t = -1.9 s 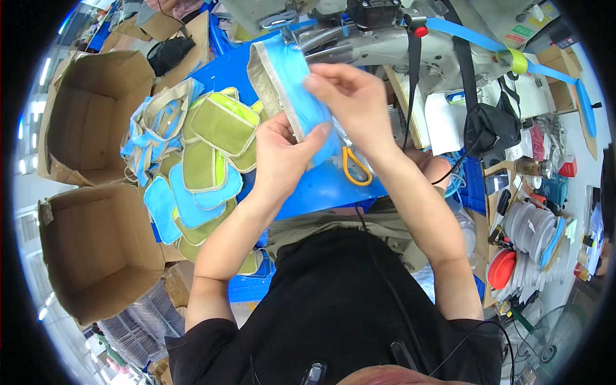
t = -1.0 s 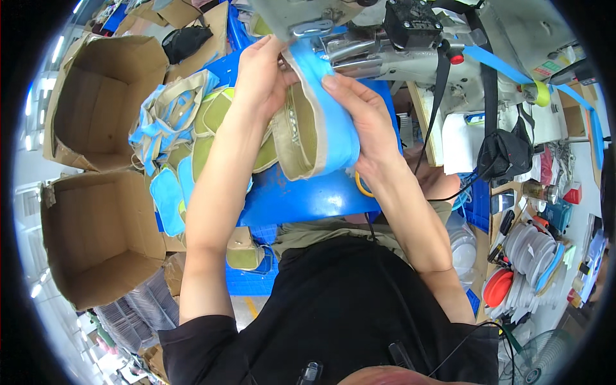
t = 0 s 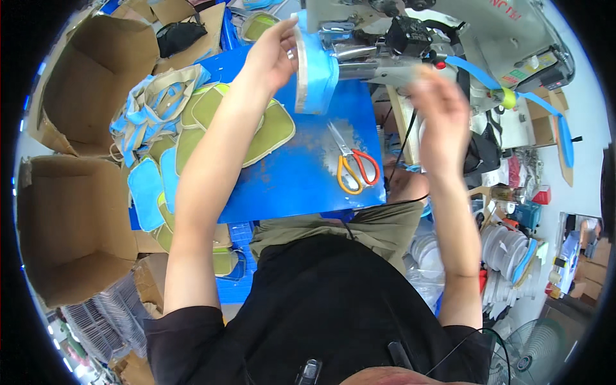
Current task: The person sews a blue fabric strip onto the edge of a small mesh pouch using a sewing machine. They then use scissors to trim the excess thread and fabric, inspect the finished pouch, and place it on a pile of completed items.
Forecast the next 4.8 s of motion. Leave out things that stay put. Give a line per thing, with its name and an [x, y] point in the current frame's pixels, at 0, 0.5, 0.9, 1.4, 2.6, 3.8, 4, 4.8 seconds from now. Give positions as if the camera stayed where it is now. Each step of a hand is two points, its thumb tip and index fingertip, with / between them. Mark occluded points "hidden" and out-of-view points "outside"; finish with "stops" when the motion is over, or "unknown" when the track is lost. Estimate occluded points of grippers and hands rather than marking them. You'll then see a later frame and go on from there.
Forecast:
blue and green mesh pouch: [316, 67] [315, 60] [307, 68] [292, 130] [289, 168] [273, 214] [273, 214] [321, 217]
left hand: [293, 19]/[302, 24] [322, 46]/[325, 53] [302, 75]/[301, 78] [262, 126]/[267, 128] [294, 168]/[293, 153] [302, 304]/[333, 304] [262, 225]/[254, 179] [291, 200]/[289, 181]

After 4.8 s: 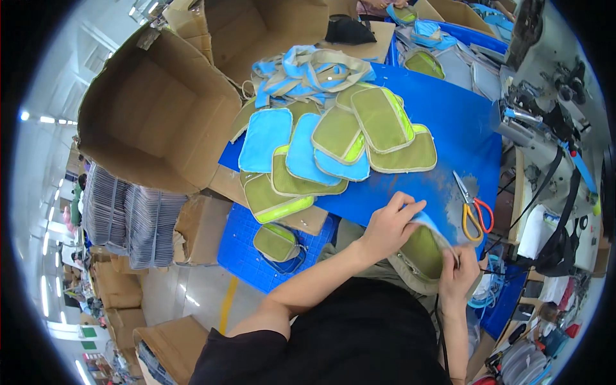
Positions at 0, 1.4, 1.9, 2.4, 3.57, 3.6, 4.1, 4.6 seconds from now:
blue and green mesh pouch: [425, 252] [420, 261] [443, 267] [448, 263] [474, 238] [474, 238] [449, 73] [435, 55]
left hand: [413, 221]/[424, 202] [448, 225]/[435, 247] [459, 240]/[456, 253] [451, 249]/[451, 248] [429, 235]/[438, 196] [429, 235]/[438, 196] [465, 168]/[461, 129] [448, 328]/[470, 314]
right hand: [446, 252]/[451, 257] [462, 235]/[458, 251] [487, 237]/[478, 259] [484, 238]/[478, 256] [513, 242]/[514, 228] [512, 242]/[512, 228] [468, 250]/[465, 244] [444, 239]/[450, 228]

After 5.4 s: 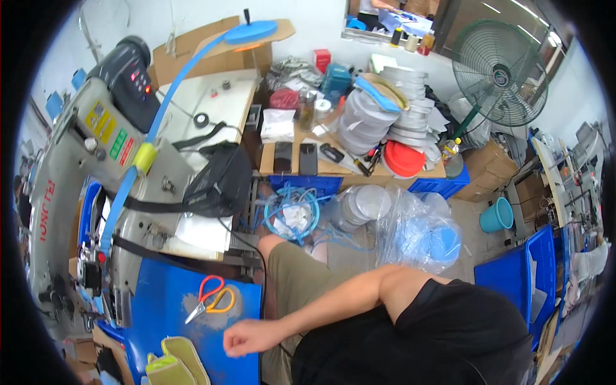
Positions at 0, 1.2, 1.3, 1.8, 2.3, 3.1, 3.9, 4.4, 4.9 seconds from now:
red and yellow handled scissors: [207, 301] [207, 301] [207, 301] [207, 301] [207, 301] [207, 301] [207, 301] [217, 312] [204, 311]
blue and beige fabric strip loop: hidden [196, 355] [198, 352] [186, 359] [178, 363] [177, 355] [190, 369] outside [186, 376]
left hand: outside [226, 308]/[215, 298] [213, 310]/[201, 300] [156, 328]/[148, 321] [145, 372]/[139, 366] [137, 373]/[131, 357] [173, 378]/[167, 364] outside [181, 382]/[166, 377]
right hand: [233, 355]/[231, 351] outside outside/[229, 383] outside/[233, 379] [221, 363]/[219, 352] [227, 340]/[224, 332] [211, 370]/[212, 362] [230, 308]/[214, 298] [213, 374]/[194, 362]

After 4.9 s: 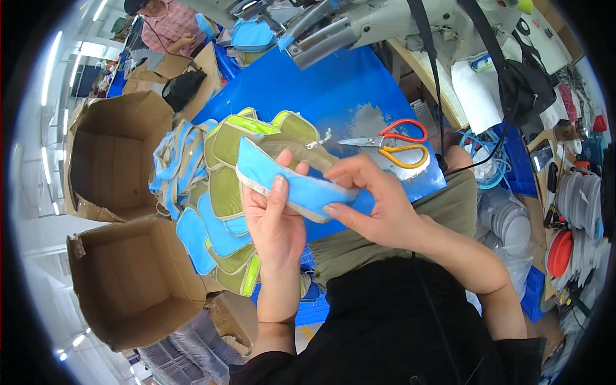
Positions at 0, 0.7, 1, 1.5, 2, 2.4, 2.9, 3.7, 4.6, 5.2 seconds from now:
blue and beige fabric strip loop: [294, 181] [296, 182] [292, 182] [290, 185] [298, 185] [304, 186] [313, 199] [315, 201] [307, 182] [311, 186]
left hand: [280, 182]/[258, 154] [283, 185]/[258, 158] [285, 189]/[263, 159] [294, 193]/[265, 163] [299, 187]/[279, 158] [309, 191]/[319, 176] [275, 185]/[282, 170] [247, 183]/[254, 170] [320, 193]/[315, 158] [324, 195]/[323, 170]
right hand: [333, 214]/[330, 180] [325, 209]/[332, 193] [325, 208]/[336, 205] [329, 201]/[340, 200] [337, 207]/[338, 201] [331, 206]/[335, 197] [341, 226]/[339, 208] [362, 230]/[371, 227] [335, 211]/[333, 193] [340, 205]/[338, 198]

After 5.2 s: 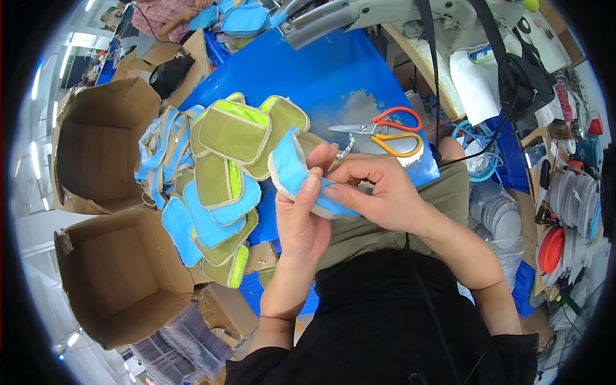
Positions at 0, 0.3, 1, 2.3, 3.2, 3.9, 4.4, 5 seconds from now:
blue and beige fabric strip loop: [300, 173] [299, 173] [316, 184] [342, 212] [316, 207] [319, 199] [316, 199] [316, 208]
green mesh panel with neon stripe: [234, 132] [234, 132] [234, 132] [328, 173] [320, 172] [320, 171] [316, 173] [315, 181]
left hand: [314, 183]/[313, 156] [314, 179]/[316, 154] [210, 164]/[203, 167] [328, 199]/[323, 194] [296, 200]/[290, 191] [297, 193]/[290, 185] [293, 195]/[280, 191] [293, 201]/[268, 207]
right hand: [331, 194]/[329, 187] [333, 190]/[334, 186] [360, 206]/[352, 201] [357, 199]/[351, 193] [352, 202]/[354, 196] [353, 196]/[357, 190] [360, 191]/[372, 190] [358, 199]/[382, 199]

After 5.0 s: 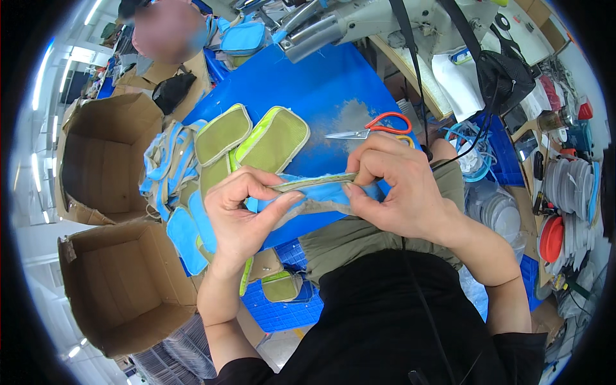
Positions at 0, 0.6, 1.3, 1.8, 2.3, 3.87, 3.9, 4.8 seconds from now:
blue and beige fabric strip loop: [318, 199] [318, 234] [276, 130] [281, 102] [279, 100] [281, 88] stops
green mesh panel with neon stripe: [316, 181] [318, 190] [357, 171] [350, 149] [344, 146] [315, 103] [326, 130] [313, 122]
left hand: [297, 196]/[274, 201] [285, 221]/[260, 231] [265, 83]/[256, 73] [267, 51]/[266, 37] [254, 51]/[259, 33] [283, 88]/[291, 81] [286, 89]/[298, 81] [288, 109]/[301, 101]
right hand: [355, 190]/[376, 186] [357, 218]/[373, 217] [305, 116]/[292, 109] [301, 72]/[288, 72] [298, 64]/[285, 64] [316, 68]/[308, 78] [322, 77]/[312, 89] [322, 85]/[317, 64]

